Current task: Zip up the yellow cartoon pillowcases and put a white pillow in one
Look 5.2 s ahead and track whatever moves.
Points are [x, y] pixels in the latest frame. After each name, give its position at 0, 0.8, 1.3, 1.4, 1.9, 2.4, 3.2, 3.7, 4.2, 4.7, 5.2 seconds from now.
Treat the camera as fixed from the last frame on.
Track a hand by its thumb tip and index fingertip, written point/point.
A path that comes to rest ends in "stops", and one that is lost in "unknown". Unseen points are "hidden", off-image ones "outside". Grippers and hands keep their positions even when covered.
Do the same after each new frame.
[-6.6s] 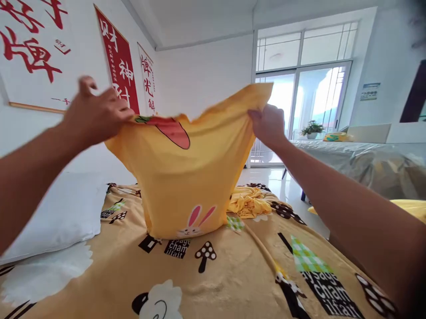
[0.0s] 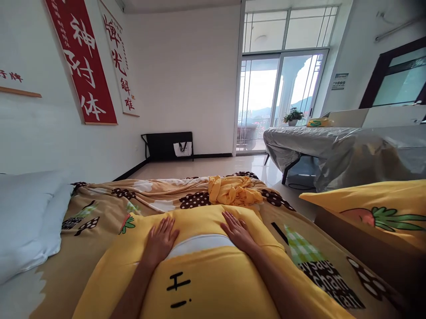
yellow cartoon pillowcase with white pillow inside: [203, 264] [201, 271] outside outside [205, 313] outside [181, 313] outside hidden hidden hidden
left hand: [173, 225]/[173, 215] [141, 247]/[140, 231] [101, 230]/[114, 222] [102, 235]/[114, 212] [130, 264]/[135, 242] [107, 265]/[124, 243] outside/[114, 282] unknown
right hand: [220, 221]/[221, 211] [243, 239]/[241, 223] [264, 210]/[256, 205] [266, 222]/[254, 204] unknown

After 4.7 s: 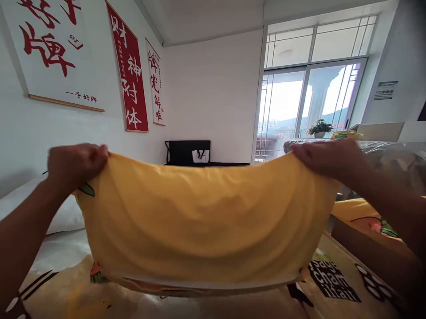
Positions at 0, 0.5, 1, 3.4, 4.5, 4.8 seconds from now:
yellow cartoon pillowcase with white pillow inside: [203, 226] [214, 208] [206, 213] [209, 244] [191, 236] [189, 235]
left hand: [103, 148]/[94, 157] [86, 140]/[86, 154] [140, 159]/[133, 154] [189, 188]/[189, 182] unknown
right hand: [294, 153]/[311, 160] [329, 130]/[325, 150] [260, 155]/[264, 153] [256, 192]/[259, 185] unknown

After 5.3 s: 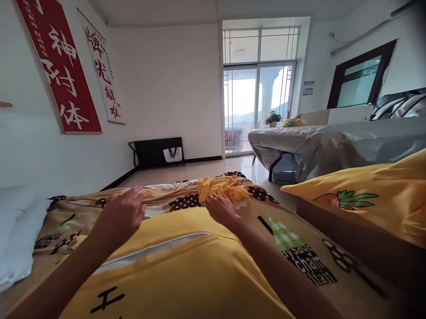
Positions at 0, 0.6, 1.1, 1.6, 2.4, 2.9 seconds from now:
yellow cartoon pillowcase with white pillow inside: [170, 275] [156, 259] [151, 265] [149, 260] [155, 262] [155, 268]
left hand: [141, 204]/[145, 196] [190, 234]/[194, 233] [207, 261]/[214, 247] unknown
right hand: [204, 204]/[206, 202] [194, 251]/[193, 223] [217, 234]/[212, 236] [212, 222]/[205, 217] [219, 219]/[211, 215] [214, 220]/[207, 212]

